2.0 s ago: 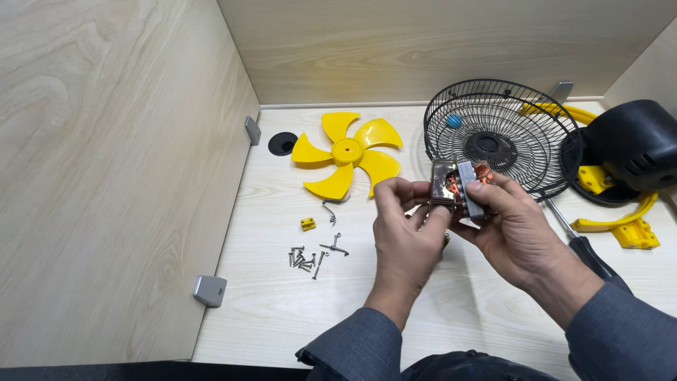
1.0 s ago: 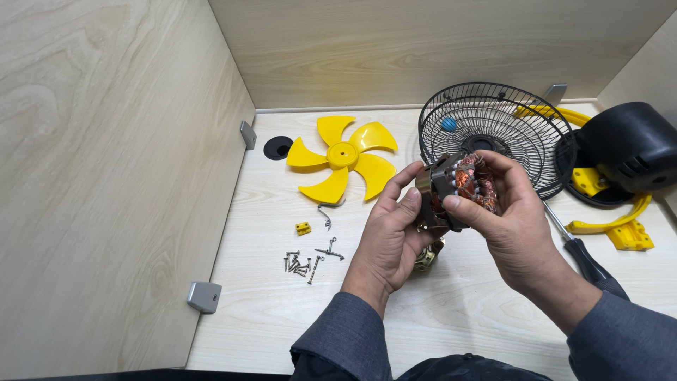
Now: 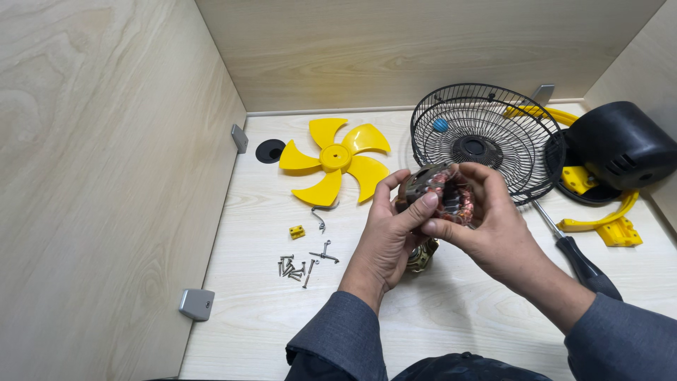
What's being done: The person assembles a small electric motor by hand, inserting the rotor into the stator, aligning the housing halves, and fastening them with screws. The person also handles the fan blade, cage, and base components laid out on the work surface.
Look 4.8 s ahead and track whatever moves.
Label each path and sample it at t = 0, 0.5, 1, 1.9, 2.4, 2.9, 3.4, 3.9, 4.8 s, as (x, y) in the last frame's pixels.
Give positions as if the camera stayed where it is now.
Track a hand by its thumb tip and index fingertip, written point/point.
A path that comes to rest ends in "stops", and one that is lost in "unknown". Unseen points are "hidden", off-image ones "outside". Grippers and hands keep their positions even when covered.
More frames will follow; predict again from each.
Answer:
copper-wound motor stator in lower housing: (439, 198) (380, 235) (374, 239) (406, 234) (406, 235) (409, 229) (412, 223) (415, 222) (419, 222)
brass motor housing cap: (420, 254) (420, 254) (421, 246) (440, 260) (446, 254) (435, 217) (439, 210) (437, 209) (447, 211)
left hand: (429, 194)/(409, 173) (352, 222)/(358, 217) (344, 226)/(353, 221) (378, 207)/(395, 192) (380, 203)/(400, 189) (389, 195)/(404, 184) (391, 184)/(407, 177) (392, 184)/(409, 179) (399, 184)/(416, 178)
right hand: (430, 224)/(462, 169) (445, 239)/(455, 219) (442, 220)/(448, 220) (426, 242)/(438, 212) (432, 239)/(444, 210) (468, 204)/(461, 155) (453, 194)/(438, 165) (453, 190)/(436, 165) (455, 210)/(446, 169)

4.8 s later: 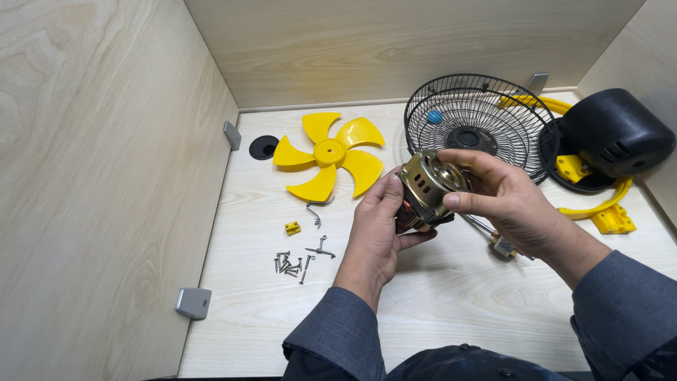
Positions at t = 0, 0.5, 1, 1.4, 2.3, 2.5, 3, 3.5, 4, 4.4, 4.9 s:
copper-wound motor stator in lower housing: (414, 214) (409, 206) (399, 197) (402, 195) (419, 207) (419, 206) (418, 220) (413, 250) (408, 244) (407, 244) (405, 239)
brass motor housing cap: (435, 184) (437, 187) (432, 187) (443, 192) (440, 199) (442, 198) (435, 210) (413, 229) (410, 227) (409, 227) (404, 220)
left hand: (393, 175)/(410, 170) (396, 173)/(405, 166) (407, 180)/(400, 160) (403, 189)/(403, 156) (430, 189)/(424, 179) (432, 186)/(420, 182) (424, 198)/(416, 199) (395, 217)/(408, 238) (410, 231)/(395, 246) (412, 231)/(389, 236) (401, 228)/(383, 239)
right hand: (450, 200)/(440, 159) (448, 217)/(441, 159) (444, 227)/(445, 154) (470, 181)/(438, 167) (460, 190)/(448, 164) (462, 188)/(449, 167) (462, 195)/(449, 178) (431, 224)/(421, 215) (424, 212)/(414, 204) (422, 211)/(414, 204) (432, 214)/(429, 206)

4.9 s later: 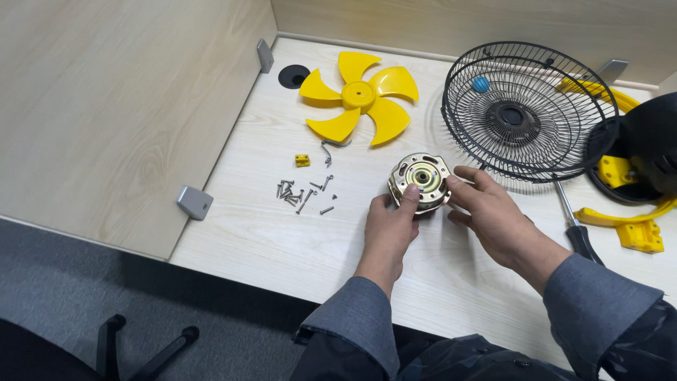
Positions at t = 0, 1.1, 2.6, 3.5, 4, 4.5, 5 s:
copper-wound motor stator in lower housing: (417, 201) (417, 197) (417, 197) (422, 208) (431, 202) (430, 196) (430, 196)
brass motor housing cap: (421, 180) (428, 181) (428, 181) (429, 186) (440, 184) stops
small silver screw: (327, 210) (327, 210) hidden (458, 217) (440, 212) (430, 210) (426, 212)
left hand: (416, 185)/(395, 196) (285, 199)/(285, 187) (293, 189)/(297, 176) (412, 182)/(390, 193) (434, 182)/(409, 191) stops
right hand: (452, 179)/(452, 173) (372, 221)/(373, 213) (318, 219)/(325, 215) (465, 215)/(462, 208) (447, 220)/(446, 216) (438, 215)/(440, 215) (438, 216)/(436, 219)

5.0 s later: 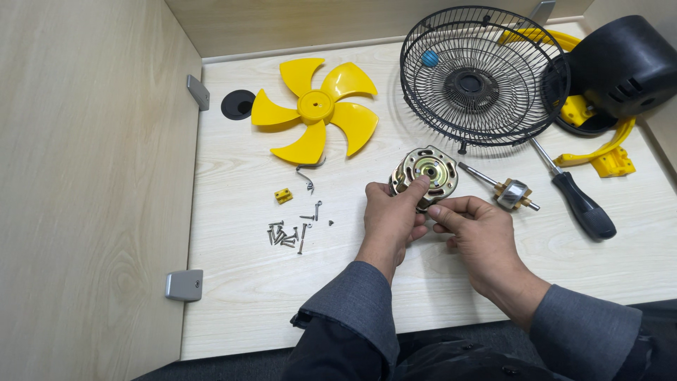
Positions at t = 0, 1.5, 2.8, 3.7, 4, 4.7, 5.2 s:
small silver screw: (316, 212) hidden (440, 162) (456, 184) (447, 186) hidden hidden
left hand: (425, 181)/(399, 189) (344, 200)/(325, 193) (443, 168)/(435, 170) (417, 175)/(402, 145) (417, 177)/(404, 147) (418, 175)/(404, 143) (418, 177)/(388, 161)
right hand: (436, 210)/(434, 212) (399, 237)/(395, 235) (458, 168)/(443, 167) (475, 186)/(464, 185) (466, 184)/(455, 184) (458, 193)/(454, 179) (442, 181)/(440, 165)

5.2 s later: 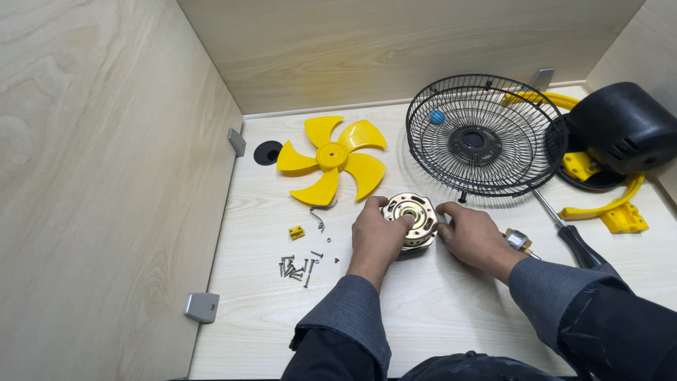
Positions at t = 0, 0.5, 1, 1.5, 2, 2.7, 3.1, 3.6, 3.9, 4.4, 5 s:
copper-wound motor stator in lower housing: (411, 239) (400, 235) (400, 233) (388, 244) (388, 241) hidden hidden hidden (391, 250) (389, 250) (386, 259)
brass motor housing cap: (409, 218) (396, 215) (394, 219) (369, 243) (373, 244) (373, 244) (373, 244) (373, 244) (369, 264) (366, 289) (364, 315)
small silver screw: hidden hidden hidden hidden hidden (395, 198) (403, 210) (403, 229) (403, 239) (403, 254) (403, 261)
tiny metal washer: (329, 240) (329, 240) (329, 240) (329, 240) (352, 225) (393, 196) (403, 207) hidden hidden hidden hidden
left hand: (410, 220)/(387, 205) (396, 214)/(365, 202) (395, 217)/(365, 212) (377, 236)/(352, 236) (328, 254)/(326, 244) (388, 195)/(383, 203) (396, 203)/(401, 214) (390, 216)/(392, 222) (373, 224)/(368, 220) (374, 240)/(353, 228) (376, 256)/(356, 237)
right hand: (441, 227)/(441, 212) (451, 222)/(455, 215) (454, 223)/(457, 217) (409, 218)/(408, 216) (412, 217)/(406, 216) (402, 206)/(394, 192) (405, 216)/(397, 205) (415, 223)/(412, 216) (419, 243)/(416, 235) (409, 259)/(405, 251) (410, 259)/(405, 250)

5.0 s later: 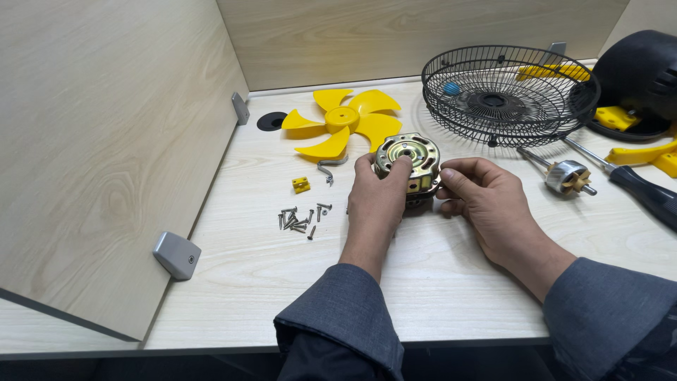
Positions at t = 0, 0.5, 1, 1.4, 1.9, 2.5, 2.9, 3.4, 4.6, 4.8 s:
copper-wound motor stator in lower housing: (414, 196) (413, 185) (415, 174) (415, 168) (418, 163) stops
brass motor housing cap: (407, 159) (412, 142) (413, 46) outside outside outside outside outside outside outside
small silver screw: (439, 182) (438, 173) (442, 165) hidden hidden hidden hidden hidden hidden hidden
left hand: (407, 161)/(378, 158) (405, 153)/(377, 153) (411, 129)/(388, 145) (415, 120)/(389, 141) (417, 109)/(393, 128) (420, 113)/(398, 131) (420, 113)/(399, 131) (421, 98)/(397, 117) (408, 97)/(402, 120) (407, 97)/(404, 120)
right hand: (448, 175)/(440, 171) (446, 167)/(440, 164) (453, 152)/(442, 156) (457, 133)/(444, 142) (457, 123)/(443, 139) (463, 120)/(450, 136) (467, 121)/(453, 137) (467, 116)/(453, 128) (443, 141)/(446, 108) (438, 145)/(448, 112)

